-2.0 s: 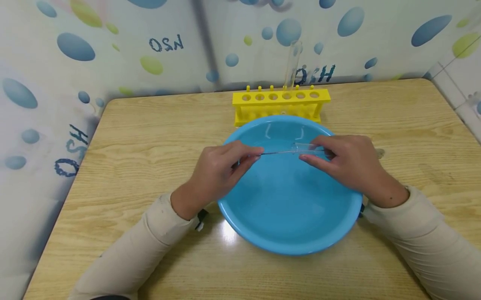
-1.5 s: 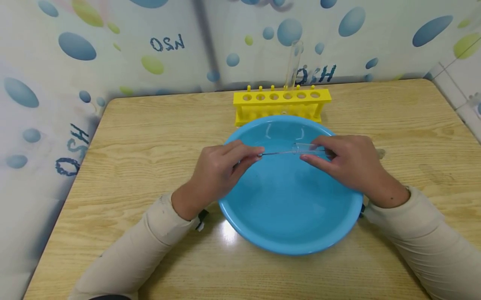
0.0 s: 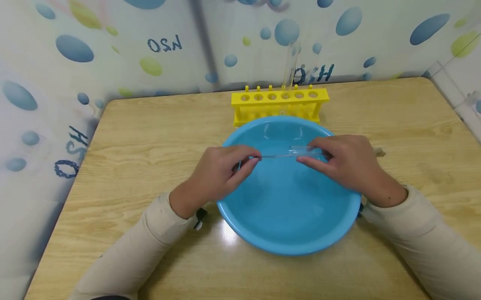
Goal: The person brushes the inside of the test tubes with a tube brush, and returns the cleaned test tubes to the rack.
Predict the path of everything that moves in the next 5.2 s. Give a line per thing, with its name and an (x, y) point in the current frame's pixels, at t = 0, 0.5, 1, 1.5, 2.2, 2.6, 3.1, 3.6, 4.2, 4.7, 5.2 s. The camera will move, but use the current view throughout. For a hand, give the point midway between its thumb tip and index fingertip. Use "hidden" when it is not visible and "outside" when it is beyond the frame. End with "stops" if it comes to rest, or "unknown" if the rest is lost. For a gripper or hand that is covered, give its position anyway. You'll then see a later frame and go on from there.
left hand: (254, 162) (250, 167) (239, 163) (245, 171) (252, 165) (251, 155) (253, 154) (251, 154) (252, 159) (254, 153) (250, 158)

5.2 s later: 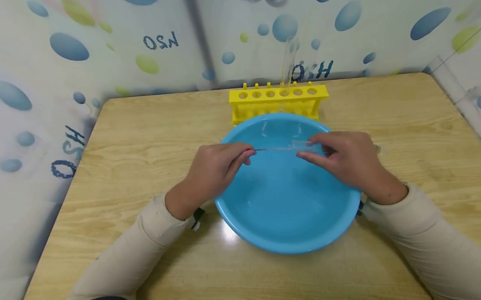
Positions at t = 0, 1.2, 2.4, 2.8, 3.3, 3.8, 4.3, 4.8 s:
left hand: (249, 157) (237, 164) (245, 168) (247, 167) (250, 168) (246, 169) stops

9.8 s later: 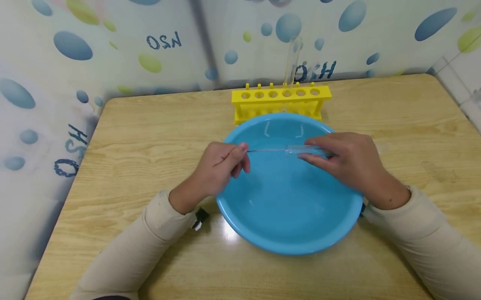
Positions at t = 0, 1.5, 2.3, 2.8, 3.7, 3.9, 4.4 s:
wire-handled tube brush: (279, 150) (276, 144) (274, 143) (272, 143) (245, 141) (238, 139) (221, 137)
left hand: (242, 160) (223, 152) (218, 149) (210, 146) (163, 143) (155, 142) (129, 135)

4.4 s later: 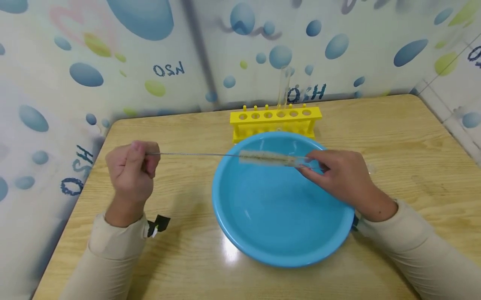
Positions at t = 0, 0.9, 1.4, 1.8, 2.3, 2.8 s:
clear glass test tube: (311, 163) (309, 158) (310, 160) (331, 148) (360, 87) (330, 78)
wire-handled tube brush: (220, 155) (244, 185) (261, 196) stops
left hand: (136, 155) (185, 170) (220, 183) stops
right hand: (300, 168) (301, 164) (300, 167) (310, 149) (337, 102) (317, 76)

